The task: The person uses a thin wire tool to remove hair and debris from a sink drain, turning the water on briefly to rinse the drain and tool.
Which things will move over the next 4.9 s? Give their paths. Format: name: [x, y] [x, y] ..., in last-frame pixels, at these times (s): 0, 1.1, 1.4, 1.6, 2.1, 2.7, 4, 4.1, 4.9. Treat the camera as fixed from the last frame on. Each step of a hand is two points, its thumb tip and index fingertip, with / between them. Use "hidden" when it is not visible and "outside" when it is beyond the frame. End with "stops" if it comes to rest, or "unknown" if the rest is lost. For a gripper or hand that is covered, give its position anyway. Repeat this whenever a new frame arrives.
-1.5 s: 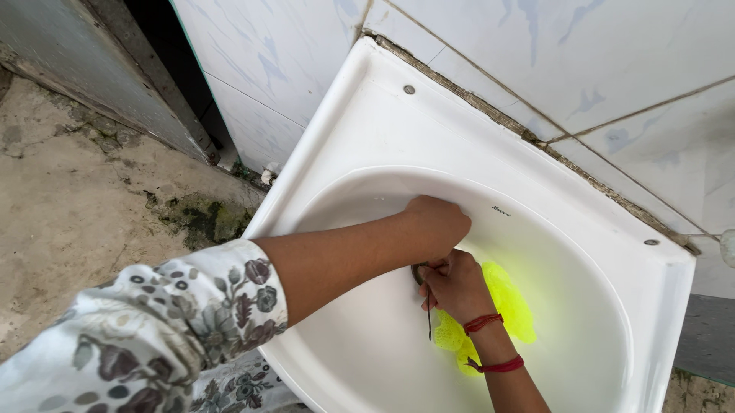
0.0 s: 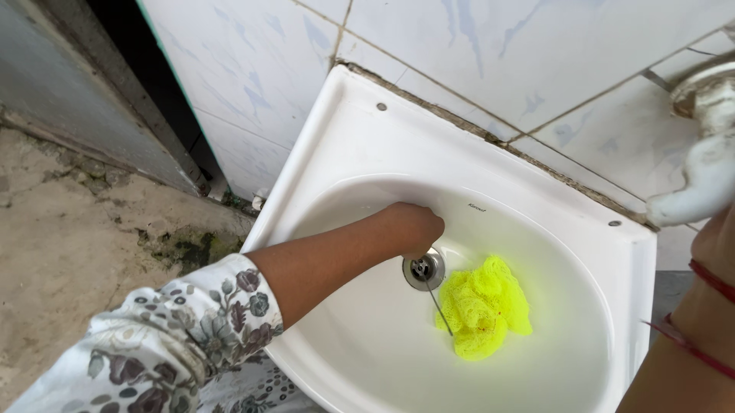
thin U-shaped metal wire tool: [430, 289] [466, 255] [472, 218] [521, 294] [512, 209] [502, 215] [515, 223] [517, 223] [509, 227]
left hand: [408, 245]/[414, 243] [434, 239]/[436, 238] [471, 225]/[466, 230] [489, 230]/[498, 231] [497, 215]/[500, 214] [494, 200]/[481, 214] [500, 216]/[505, 219] [498, 216]/[505, 219] [494, 220]/[498, 228]
right hand: [719, 144]/[728, 124] [511, 222]/[506, 212] [517, 207]/[505, 199] [519, 211]/[505, 201] [530, 208]/[533, 198] [508, 225]/[491, 216] outside outside outside

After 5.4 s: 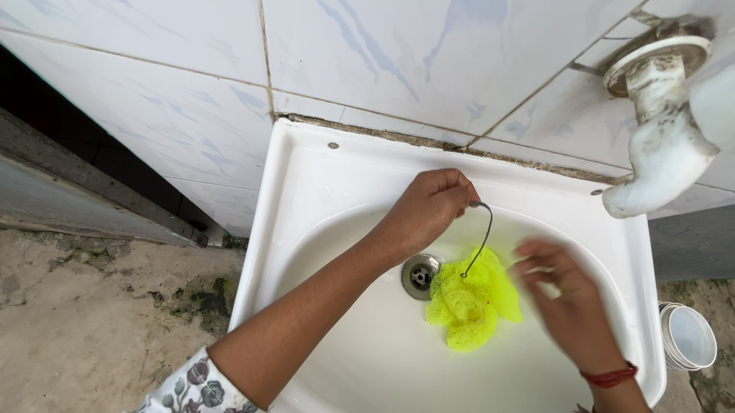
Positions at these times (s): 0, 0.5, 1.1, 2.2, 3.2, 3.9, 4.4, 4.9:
thin U-shaped metal wire tool: [486, 206] [490, 201] [498, 231] [482, 236] [445, 244] [450, 252] [441, 244] [445, 254]
neon yellow mesh scrubber: [472, 298] [472, 298] [472, 298] [472, 298] [472, 298] [472, 298] [453, 285] [504, 281]
left hand: [471, 193]/[470, 208] [473, 195]/[471, 203] [488, 234]/[484, 237] [467, 228]/[467, 232] [419, 264]/[427, 247] [424, 270]/[437, 254] [418, 260]/[428, 245] [429, 251]/[436, 263]
right hand: [529, 267]/[522, 241] [479, 286]/[473, 273] [494, 270]/[486, 269] [509, 263]/[504, 267] [507, 271]/[500, 262] [502, 274]/[495, 268] [445, 315]/[450, 262] [513, 292]/[515, 259]

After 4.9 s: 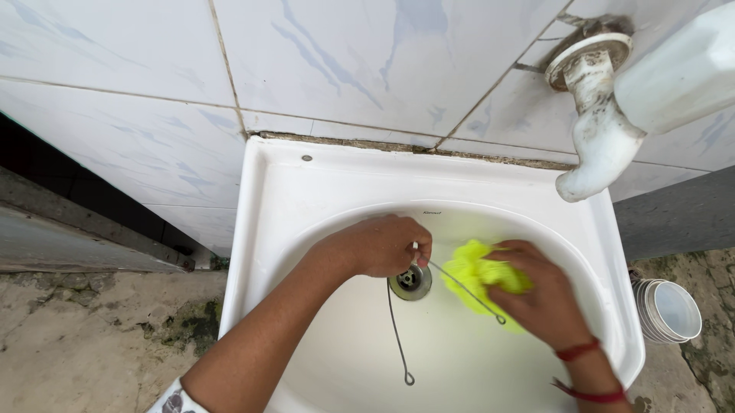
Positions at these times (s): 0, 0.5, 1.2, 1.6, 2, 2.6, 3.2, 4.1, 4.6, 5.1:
thin U-shaped metal wire tool: [423, 257] [413, 269] [406, 268] [408, 267] [416, 257] [419, 257] [419, 259] [399, 268] stops
neon yellow mesh scrubber: [482, 279] [552, 187] [574, 220] stops
left hand: [407, 255]/[415, 267] [391, 262]/[394, 266] [387, 267]/[395, 264] [379, 283]/[376, 281] [383, 286]/[379, 295] [384, 280]/[392, 270] [390, 274]/[387, 277] [375, 272]/[375, 267] [375, 276]/[376, 266] [380, 274]/[381, 264]
right hand: [491, 288]/[490, 256] [554, 206]/[576, 172] [422, 282]/[409, 271] [431, 286]/[422, 281] [442, 277]/[434, 272] [440, 286]/[432, 282] [441, 281]/[434, 286] [414, 289]/[407, 287] stops

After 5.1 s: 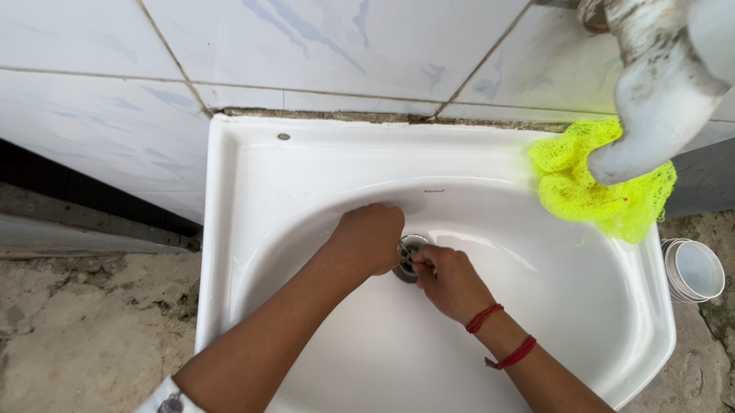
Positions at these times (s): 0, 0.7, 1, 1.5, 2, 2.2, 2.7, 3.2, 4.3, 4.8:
thin U-shaped metal wire tool: [404, 248] [426, 249] [434, 268] [439, 273] [430, 256] [422, 245] [413, 242] [408, 240] [398, 249] [399, 262]
left hand: [380, 255]/[381, 244] [395, 270]/[394, 263] [400, 284]/[405, 276] [399, 287]/[409, 280] [389, 275]/[388, 279] [382, 269]/[385, 266] [373, 262]/[375, 261] [369, 268]/[376, 252] [363, 287]/[371, 280] [369, 286]/[376, 280]
right hand: [422, 269]/[416, 269] [447, 266]/[447, 272] [458, 275]/[459, 281] [461, 281]/[460, 284] [447, 269]/[444, 276] [442, 263]/[439, 274] [445, 269]/[436, 257] [445, 277]/[430, 254] [430, 274]/[420, 266] [432, 261]/[431, 269]

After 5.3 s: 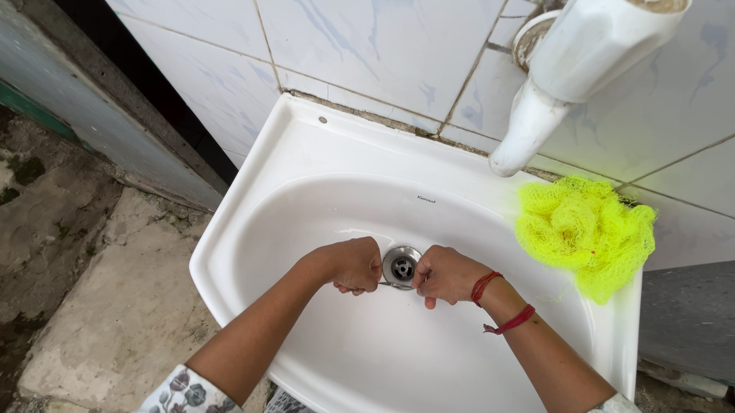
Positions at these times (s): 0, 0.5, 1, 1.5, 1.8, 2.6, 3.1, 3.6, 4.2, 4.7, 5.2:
thin U-shaped metal wire tool: [394, 285] [410, 292] [434, 267] [418, 249] [416, 249] [421, 259] [421, 252] stops
left hand: [361, 289]/[361, 287] [377, 295]/[381, 293] [404, 286]/[408, 283] [390, 262]/[391, 258] [384, 261]/[389, 255] [390, 267]/[394, 261] [388, 262]/[388, 266] [399, 258]/[398, 253] [405, 259]/[401, 254] [404, 262]/[404, 259] [411, 247]/[411, 253]
right hand: [424, 289]/[420, 294] [442, 294]/[438, 298] [468, 268]/[465, 278] [448, 265]/[440, 262] [442, 272]/[436, 265] [450, 278]/[442, 278] [445, 277]/[442, 271] [439, 282]/[439, 275] [442, 283]/[440, 284] [445, 291]/[443, 296] [446, 284]/[445, 287]

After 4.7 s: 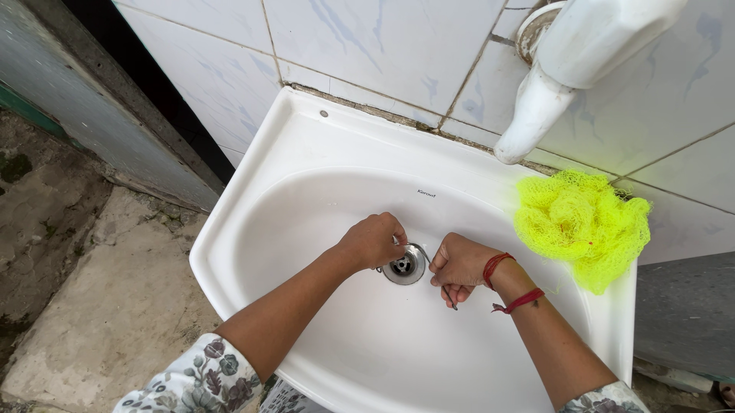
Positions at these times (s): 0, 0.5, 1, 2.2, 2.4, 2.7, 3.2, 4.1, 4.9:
thin U-shaped metal wire tool: [417, 245] [417, 244] [403, 240] [397, 247] [384, 253] [378, 266] [380, 268] stops
left hand: [397, 254]/[397, 251] [404, 239]/[404, 246] [378, 254]/[383, 235] [369, 259]/[370, 253] [354, 257]/[356, 257] [389, 198]/[379, 233] [402, 233]/[398, 235] [401, 234]/[407, 230] [399, 242]/[408, 229]
right hand: [438, 282]/[436, 286] [439, 275]/[438, 278] [429, 255]/[425, 258] [422, 259]/[420, 264] [408, 264]/[409, 271] [394, 279]/[397, 285] [391, 284]/[396, 290] [407, 287]/[404, 290] [405, 282]/[404, 288]

